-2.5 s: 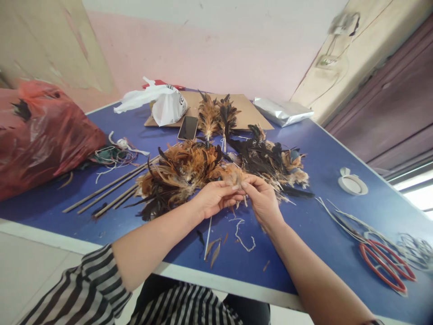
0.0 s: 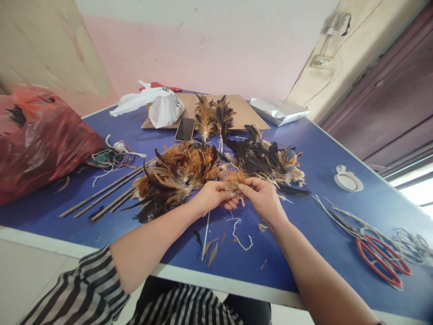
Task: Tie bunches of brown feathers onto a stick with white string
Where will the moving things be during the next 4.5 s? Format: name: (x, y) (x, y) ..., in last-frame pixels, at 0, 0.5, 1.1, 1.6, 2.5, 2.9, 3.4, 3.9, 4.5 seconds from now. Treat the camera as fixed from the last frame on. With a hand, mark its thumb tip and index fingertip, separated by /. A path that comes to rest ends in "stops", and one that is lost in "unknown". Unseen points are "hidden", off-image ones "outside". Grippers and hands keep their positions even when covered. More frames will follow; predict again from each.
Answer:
small bunch of brown feathers: (233, 180) (228, 179) (230, 175) (238, 182) (220, 169) (219, 168) (219, 170) (222, 174) (226, 172)
left hand: (240, 195)/(239, 196) (235, 190)/(239, 190) (238, 190)/(239, 193) (241, 196)/(241, 198) (228, 180)/(231, 181) (226, 180)/(228, 180) (226, 180)/(227, 180) (230, 184)/(231, 183) (230, 182)/(233, 184)
right hand: (240, 185)/(239, 188) (235, 193)/(237, 172) (236, 191)/(240, 182) (237, 189)/(238, 191) (247, 188)/(247, 192) (239, 195)/(233, 192) (235, 196)/(231, 195) (238, 193)/(236, 196) (238, 188)/(237, 188)

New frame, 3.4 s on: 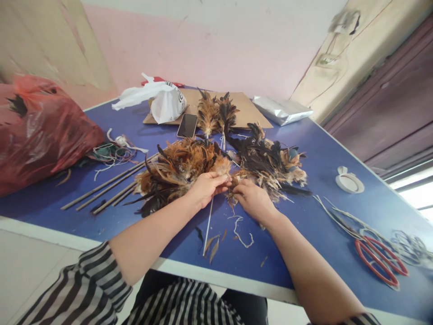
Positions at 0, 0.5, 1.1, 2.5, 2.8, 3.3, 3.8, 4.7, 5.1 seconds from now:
small bunch of brown feathers: (222, 167) (225, 171) (229, 169) (236, 184) (235, 186) (224, 160) (227, 167) (235, 178) (219, 162)
left hand: (229, 178)/(230, 178) (232, 182)/(233, 180) (233, 180)/(236, 182) (227, 185)/(231, 190) (225, 187)/(226, 194) (225, 170)/(227, 171) (230, 178)/(233, 179) (239, 189)/(237, 193) (225, 172)/(227, 174)
right hand: (237, 193)/(232, 193) (240, 191)/(238, 194) (240, 186)/(239, 186) (235, 187)/(233, 188) (235, 188)/(230, 186) (243, 183)/(240, 180) (236, 188)/(235, 191) (238, 183)/(238, 185) (260, 174)/(259, 176)

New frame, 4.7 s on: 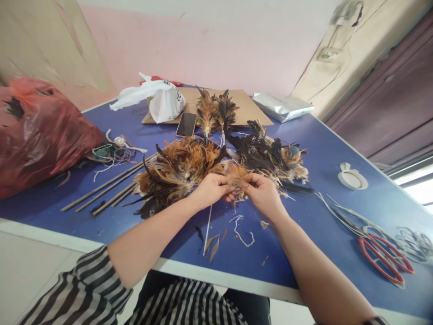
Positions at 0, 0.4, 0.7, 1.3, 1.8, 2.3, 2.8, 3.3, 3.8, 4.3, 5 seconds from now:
small bunch of brown feathers: (235, 177) (219, 160) (220, 161) (222, 162) (242, 168) (241, 166) (261, 160) (239, 149) (237, 153) (238, 155) (227, 154)
left hand: (239, 188)/(237, 192) (225, 171)/(227, 173) (227, 173)/(228, 174) (227, 173)/(230, 173) (246, 177)/(250, 176) (245, 176)/(245, 175) (264, 171)/(268, 171) (246, 163)/(248, 162) (244, 165)/(247, 163) (245, 169)/(247, 168) (237, 164)/(238, 163)
right hand: (238, 182)/(238, 184) (260, 172)/(259, 174) (242, 192)/(237, 190) (241, 187)/(239, 188) (255, 176)/(253, 175) (300, 162)/(299, 163) (286, 164)/(286, 164) (294, 162)/(294, 162) (262, 174)/(259, 168) (258, 180)/(251, 169) (257, 173)/(249, 177)

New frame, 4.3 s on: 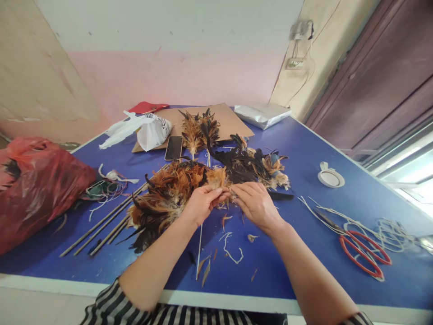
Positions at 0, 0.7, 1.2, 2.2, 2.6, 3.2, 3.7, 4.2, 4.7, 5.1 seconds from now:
small bunch of brown feathers: (216, 179) (208, 178) (219, 186) (217, 186) (221, 187) (224, 190) (223, 191) (225, 191) (222, 186) (228, 190)
left hand: (224, 190)/(226, 189) (217, 186)/(219, 184) (229, 196)/(229, 195) (227, 196)/(227, 195) (230, 196)/(230, 196) (234, 202)/(235, 206) (230, 200)/(233, 200) (232, 202)/(235, 202) (229, 197)/(231, 202) (234, 201)/(235, 206)
right hand: (236, 200)/(230, 189) (235, 192)/(230, 195) (233, 196)/(226, 192) (230, 203)/(223, 192) (232, 198)/(226, 194) (233, 197)/(234, 197) (232, 205)/(232, 193) (233, 204)/(234, 195) (238, 207)/(236, 201) (236, 202)/(238, 204)

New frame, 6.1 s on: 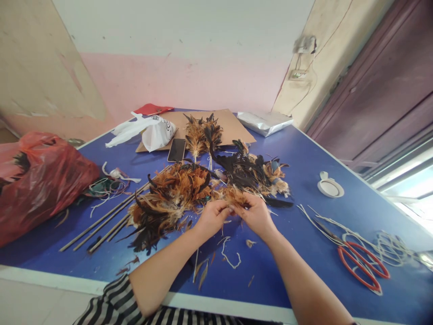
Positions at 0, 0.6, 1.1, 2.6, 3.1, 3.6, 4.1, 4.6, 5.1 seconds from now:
small bunch of brown feathers: (234, 198) (235, 197) (233, 196) (228, 197) (225, 190) (228, 195) (210, 182) (210, 182) (219, 188)
left hand: (234, 208)/(237, 214) (231, 207)/(233, 217) (230, 205)/(231, 213) (233, 208)/(232, 214) (230, 200)/(232, 205) (235, 208)/(237, 210) (219, 192)/(221, 192) (219, 193)/(221, 192) (227, 197)/(230, 196)
right hand: (232, 205)/(231, 202) (251, 191)/(247, 187) (259, 188)/(256, 191) (242, 206)/(242, 207) (231, 203)/(232, 203) (234, 206)/(235, 203) (252, 198)/(252, 200) (247, 201)/(247, 205) (248, 205)/(248, 209)

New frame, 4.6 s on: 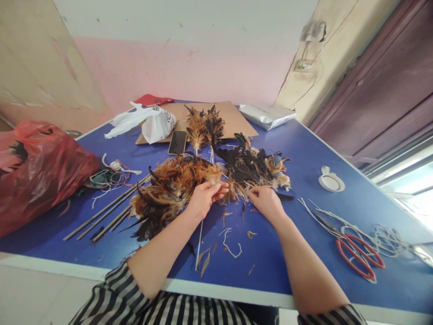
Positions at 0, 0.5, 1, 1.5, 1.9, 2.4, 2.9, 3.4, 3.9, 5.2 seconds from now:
small bunch of brown feathers: (212, 175) (221, 181) (226, 177) (225, 186) (225, 185) (222, 188) (220, 185) (224, 187) (225, 187) (238, 191)
left hand: (221, 185)/(224, 185) (230, 190)/(232, 189) (235, 187)/(237, 186) (232, 199)/(236, 197) (232, 199)/(234, 200) (228, 198)/(230, 199) (226, 194)/(229, 193) (229, 198)/(231, 199) (231, 198)/(232, 200) (234, 203)/(237, 210)
right hand: (248, 194)/(248, 198) (250, 198)/(249, 202) (259, 183)/(260, 188) (235, 192)/(235, 194) (234, 192)/(234, 194) (253, 182)/(256, 188) (235, 193)/(236, 195) (231, 198)/(232, 199) (232, 197)/(232, 196) (234, 200)/(233, 197)

